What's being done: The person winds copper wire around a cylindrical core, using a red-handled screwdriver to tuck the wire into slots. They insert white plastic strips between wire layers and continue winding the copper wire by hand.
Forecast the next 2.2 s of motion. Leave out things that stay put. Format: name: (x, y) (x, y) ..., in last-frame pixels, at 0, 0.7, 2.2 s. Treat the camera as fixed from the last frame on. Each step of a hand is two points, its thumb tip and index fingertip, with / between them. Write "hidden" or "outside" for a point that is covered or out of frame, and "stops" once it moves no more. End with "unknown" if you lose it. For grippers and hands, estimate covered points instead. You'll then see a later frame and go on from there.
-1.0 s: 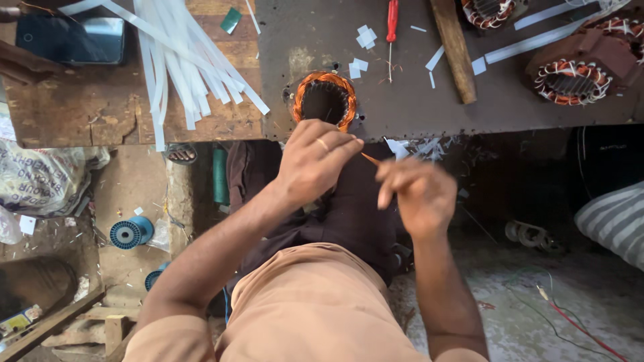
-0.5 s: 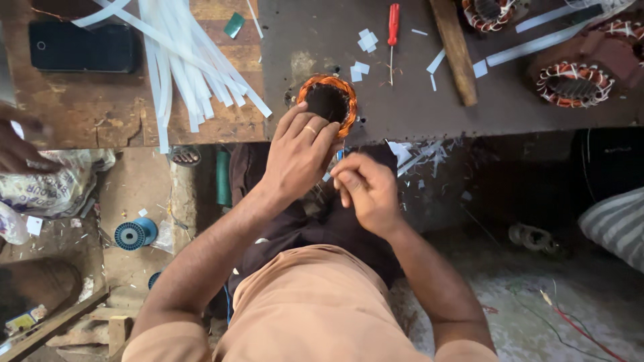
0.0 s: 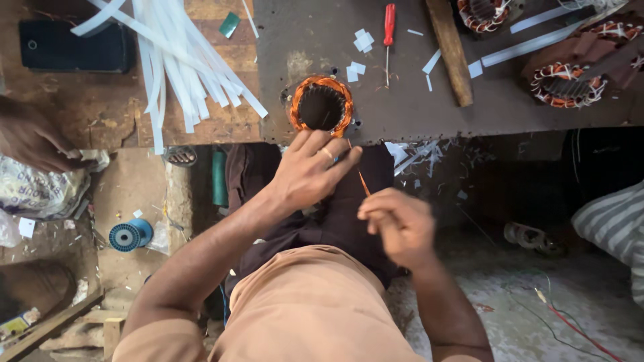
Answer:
copper wire strand: (363, 183) (372, 172) (364, 186)
left hand: (340, 171)/(355, 149) (354, 134)/(341, 115) (344, 157)/(352, 141)
right hand: (371, 207)/(363, 210) (374, 109)/(371, 101) (393, 206)/(389, 207)

